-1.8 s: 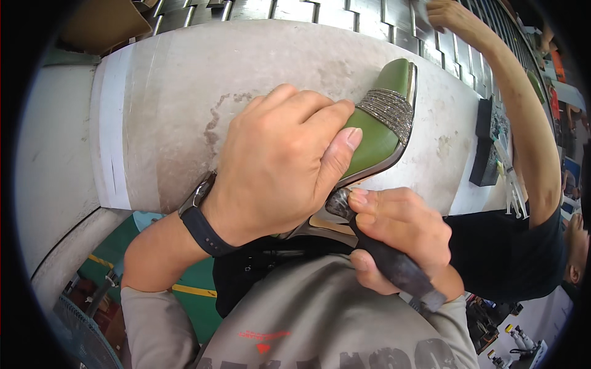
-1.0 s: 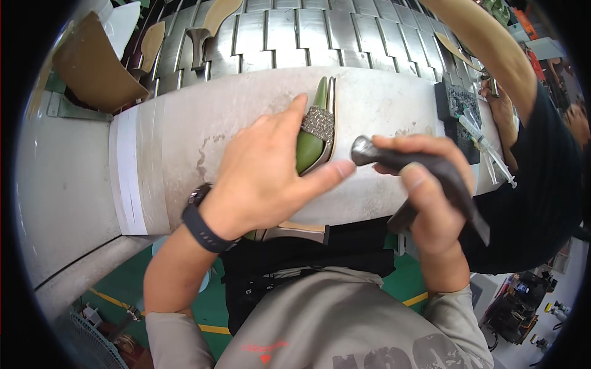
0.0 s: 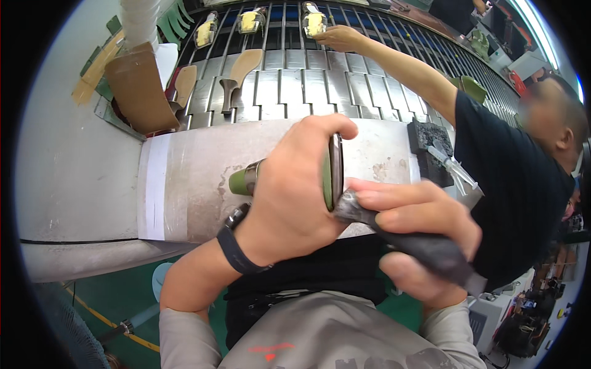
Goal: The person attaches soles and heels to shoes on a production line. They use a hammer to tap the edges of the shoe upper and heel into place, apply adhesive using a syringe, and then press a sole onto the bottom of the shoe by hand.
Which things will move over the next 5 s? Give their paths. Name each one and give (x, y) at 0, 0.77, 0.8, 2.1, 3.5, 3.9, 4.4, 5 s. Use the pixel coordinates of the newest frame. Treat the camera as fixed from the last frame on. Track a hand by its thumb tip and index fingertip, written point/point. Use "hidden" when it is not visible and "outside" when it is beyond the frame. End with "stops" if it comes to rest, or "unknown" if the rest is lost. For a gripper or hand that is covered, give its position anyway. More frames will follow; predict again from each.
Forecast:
green high-heeled shoe with attached sole: (325, 180) (264, 199) (267, 202) (261, 199) (277, 208) (272, 199) (267, 194) (265, 194)
dark cobbler's hammer: (416, 244) (386, 271) (381, 263) (351, 301) (323, 157) (324, 140) (362, 170) (380, 217)
left hand: (354, 184)/(343, 121) (327, 252)/(297, 213) (322, 247)/(282, 207) (309, 236)/(281, 213) (311, 246)/(309, 233) (307, 236)/(303, 225) (316, 237)/(292, 214) (314, 236)/(292, 212)
right hand: (403, 270)/(405, 209) (346, 278)/(342, 244) (340, 270)/(336, 241) (312, 287)/(307, 268) (277, 161)/(283, 154) (280, 162)/(281, 161) (329, 162)/(327, 156) (341, 225)/(336, 204)

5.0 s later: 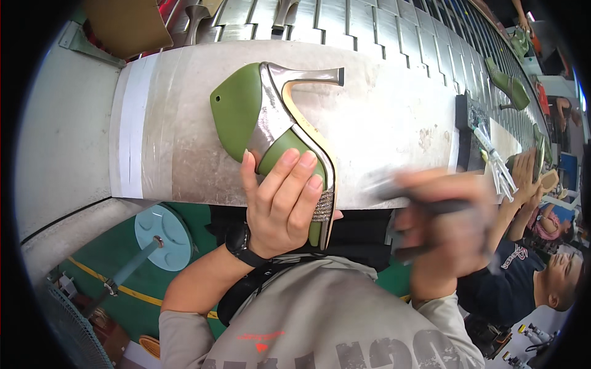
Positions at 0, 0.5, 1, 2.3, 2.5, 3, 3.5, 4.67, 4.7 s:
green high-heeled shoe with attached sole: (277, 143) (226, 92) (448, 9) (471, 95) stops
dark cobbler's hammer: (434, 208) (394, 126) stops
tan sole with heel: (285, 11) (285, 11) outside (359, 53) (347, 76) stops
green shoe upper on last with yellow underside: hidden outside outside outside (218, 34) (290, 260) (330, 269) (363, 271) (363, 271)
left hand: (337, 206)/(317, 175) (105, 168)/(139, 96) (295, 17)/(274, 9) outside (190, 127)/(156, 14) (259, 267)/(235, 168) (289, 239)/(288, 232) (342, 236)/(342, 236) (343, 237)/(343, 237)
right hand: (401, 220)/(392, 183) (401, 138)/(380, 104) (443, 25)/(442, 23) (331, 105)/(349, 95) (355, 193)/(391, 129) (289, 277)/(284, 197) (359, 267)/(309, 241) (381, 223)/(371, 214) (382, 224)/(371, 213)

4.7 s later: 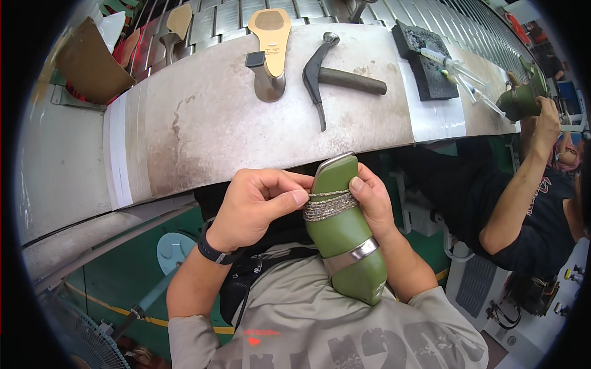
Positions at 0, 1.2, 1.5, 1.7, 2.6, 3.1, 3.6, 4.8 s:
tan sole with heel: (270, 52) (270, 52) (270, 52) (270, 52) (270, 52) (268, 49) (267, 50) (318, 105)
green shoe upper on last with yellow underside: (342, 229) (331, 193) (331, 191) (330, 191) (155, 158) (180, 93) (177, 88) (192, 99)
left hand: (302, 191)/(306, 193) (347, 249)/(310, 181) (342, 248)/(297, 175) (335, 247)/(293, 175) (229, 230)/(193, 136) (156, 64)/(177, 57) (139, 79)/(180, 62) (150, 70)/(190, 62)
right hand: (350, 173)/(341, 168) (364, 184)/(337, 133) (365, 194)/(336, 138) (359, 196)/(337, 147) (241, 109)/(250, 34) (260, 60)/(262, 76) (260, 62)/(265, 82) (290, 132)/(288, 128)

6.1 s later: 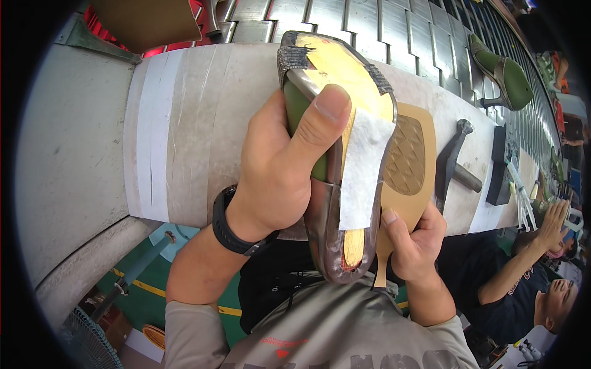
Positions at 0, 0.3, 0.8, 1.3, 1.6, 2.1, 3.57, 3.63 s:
tan sole with heel: (404, 184) (405, 185) (368, 246) (460, 230) (432, 243) (430, 313) (461, 275) (463, 277)
green shoe upper on last with yellow underside: (346, 152) (342, 155) (339, 154) (358, 147) (389, 179) (425, 308) (409, 317) (412, 318)
left hand: (336, 85)/(348, 90) (328, 73)/(347, 84) (327, 76)/(349, 84) (360, 98)/(353, 68) (369, 224)/(376, 65) (475, 298)/(532, 194) unknown
right hand: (390, 207)/(387, 194) (388, 205)/(386, 189) (397, 269)/(403, 250) (441, 245)/(437, 229) (430, 247)/(418, 235) (424, 325)/(396, 311) (483, 272)/(433, 252) (488, 272)/(440, 252)

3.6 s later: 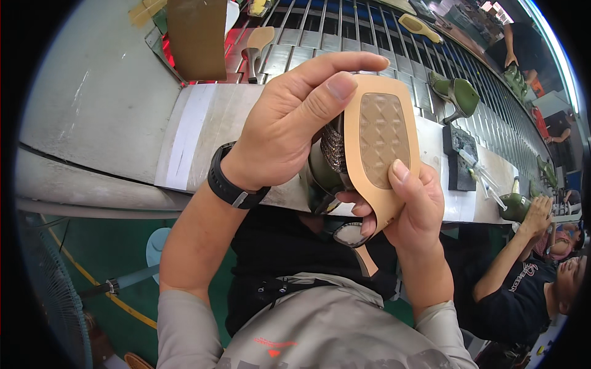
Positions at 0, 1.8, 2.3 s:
tan sole with heel: (380, 164) (268, 234) (233, 201)
green shoe upper on last with yellow underside: (332, 160) (293, 184) (261, 168)
left hand: (344, 68)/(376, 58) (256, 173)/(239, 152) (190, 122)/(193, 116)
right hand: (396, 154)/(360, 155) (280, 251)/(305, 254) (266, 219)/(287, 224)

